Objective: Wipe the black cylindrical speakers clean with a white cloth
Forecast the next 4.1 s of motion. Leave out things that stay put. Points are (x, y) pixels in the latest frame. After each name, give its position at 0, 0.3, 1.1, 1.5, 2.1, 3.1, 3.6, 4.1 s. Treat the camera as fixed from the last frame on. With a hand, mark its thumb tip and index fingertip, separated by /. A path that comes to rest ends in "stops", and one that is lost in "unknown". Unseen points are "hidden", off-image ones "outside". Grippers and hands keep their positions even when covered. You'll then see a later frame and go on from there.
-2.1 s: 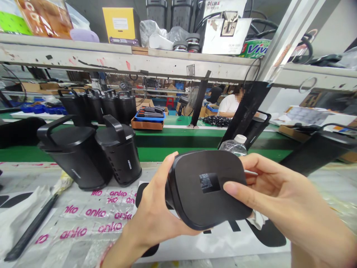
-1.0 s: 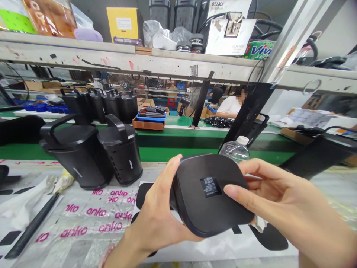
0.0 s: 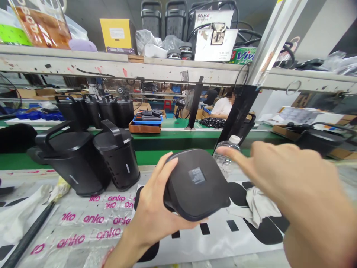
black cylindrical speaker with handle: (195, 185) (191, 179) (175, 184) (186, 177) (179, 184) (175, 182) (178, 185) (179, 185)
white cloth: (258, 206) (258, 206) (258, 206) (258, 206) (259, 198) (188, 179) (237, 206) hidden
left hand: (199, 212)/(174, 161) (196, 205)/(171, 158) (160, 173)/(137, 147) (142, 158)/(154, 162) (149, 172)/(155, 175) (150, 172)/(152, 171) (149, 174)/(150, 167) (148, 176)/(150, 168)

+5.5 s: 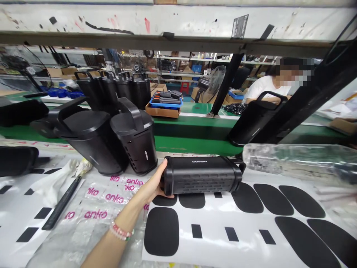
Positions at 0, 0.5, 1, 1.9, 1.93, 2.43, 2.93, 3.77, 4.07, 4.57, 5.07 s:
white cloth: hidden hidden (333, 135) (187, 174) (191, 176) (188, 173) (220, 170) (183, 169) (180, 173) (193, 174) (194, 172)
clear plastic bottle with white cap: hidden hidden (294, 155) (280, 161) stops
left hand: (167, 159)/(178, 173) (167, 160)/(178, 171) (167, 160)/(177, 172) (170, 162)/(173, 165) stops

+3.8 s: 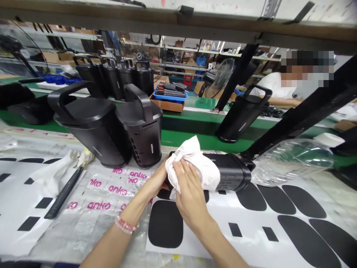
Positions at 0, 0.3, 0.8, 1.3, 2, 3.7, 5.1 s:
white cloth: (193, 165) (190, 169) (203, 171) (203, 169) (202, 169) (213, 169) (264, 196)
right hand: (193, 187)/(186, 163) (183, 189)/(170, 168) (199, 187)/(183, 168) (201, 184)/(178, 172) (202, 184)/(177, 172) (206, 181)/(189, 169) (265, 177)/(254, 177)

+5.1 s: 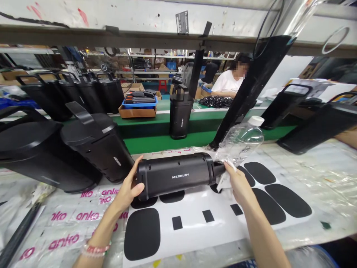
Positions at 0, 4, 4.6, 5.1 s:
white cloth: (226, 177) hidden (225, 162) (188, 174)
left hand: (142, 182)/(141, 157) (142, 192)/(137, 160) (137, 181)/(140, 160) unknown

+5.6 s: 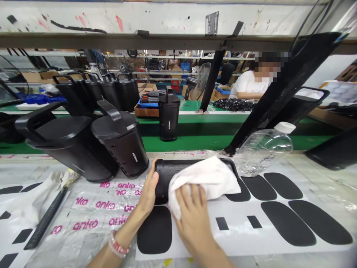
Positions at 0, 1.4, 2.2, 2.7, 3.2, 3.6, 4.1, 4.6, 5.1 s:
black cylindrical speaker with handle: (194, 181) (199, 184) (201, 189) (192, 180) (215, 199) (227, 211) (196, 185) (195, 161) (203, 171)
white cloth: (203, 181) (196, 190) (193, 196) (243, 180) (295, 165) (290, 123) (231, 147) (223, 134) (217, 125)
left hand: (155, 172)/(156, 158) (164, 210)/(164, 175) (166, 222)/(166, 183) (166, 201)/(162, 170) (169, 219)/(173, 197) (235, 192)/(211, 132) (183, 162)/(190, 131) (208, 163)/(168, 127) (204, 172)/(193, 134)
right hand: (177, 203)/(175, 186) (185, 202)/(182, 189) (178, 219)/(172, 199) (232, 178)/(228, 175) (309, 159)/(301, 166) (326, 103)/(291, 122) (222, 138)/(216, 159) unknown

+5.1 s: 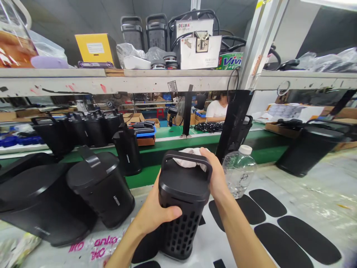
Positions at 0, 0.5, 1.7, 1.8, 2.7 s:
black cylindrical speaker with handle: (183, 207) (188, 210) (203, 182) (205, 179) (169, 148)
white cloth: (190, 157) (230, 167) hidden hidden (182, 156)
left hand: (182, 209)/(173, 166) (194, 206)/(167, 164) unknown
right hand: (201, 147)/(197, 156) (236, 142)/(236, 162) unknown

